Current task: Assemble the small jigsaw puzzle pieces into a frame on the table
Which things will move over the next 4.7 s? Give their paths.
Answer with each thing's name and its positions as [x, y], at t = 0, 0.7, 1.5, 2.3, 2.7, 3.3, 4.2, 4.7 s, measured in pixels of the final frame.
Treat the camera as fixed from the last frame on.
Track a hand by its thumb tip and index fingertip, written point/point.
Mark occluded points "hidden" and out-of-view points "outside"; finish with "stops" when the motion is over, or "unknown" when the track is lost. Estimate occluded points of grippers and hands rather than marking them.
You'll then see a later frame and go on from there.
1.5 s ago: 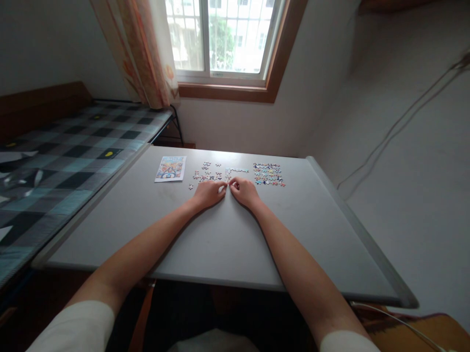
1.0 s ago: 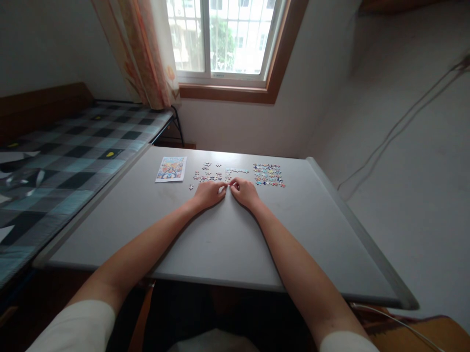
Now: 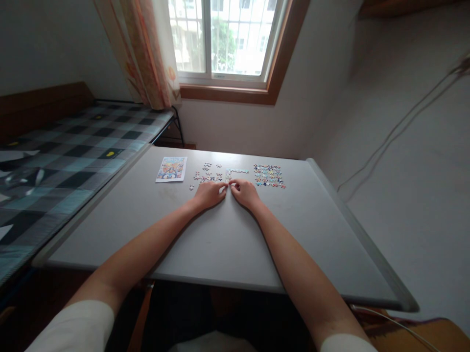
left hand: [225, 190]/[227, 185] [225, 190]/[228, 186] [232, 197]/[229, 197] [232, 197]/[230, 197] [232, 197]/[231, 196] [232, 198]/[232, 196] [194, 172]/[191, 173] [199, 177]/[195, 176]
right hand: [232, 187]/[228, 184] [232, 187]/[228, 182] [234, 187]/[228, 184] [244, 179]/[240, 175] [237, 184]/[234, 182] stops

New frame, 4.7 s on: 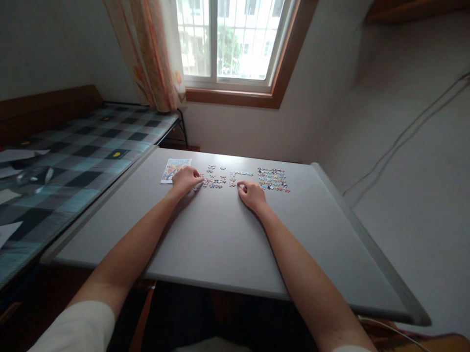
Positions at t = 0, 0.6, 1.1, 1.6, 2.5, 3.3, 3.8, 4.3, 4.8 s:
small jigsaw puzzle piece: [201, 181] [201, 181] [216, 175] [229, 181] [231, 182] stops
left hand: [204, 179]/[199, 178] [202, 183]/[199, 179] [219, 176]/[215, 176] [230, 182]/[226, 182] [232, 184]/[226, 184] [231, 184]/[227, 184] [231, 183]/[227, 184] [227, 190]/[230, 184] [229, 192]/[230, 187]

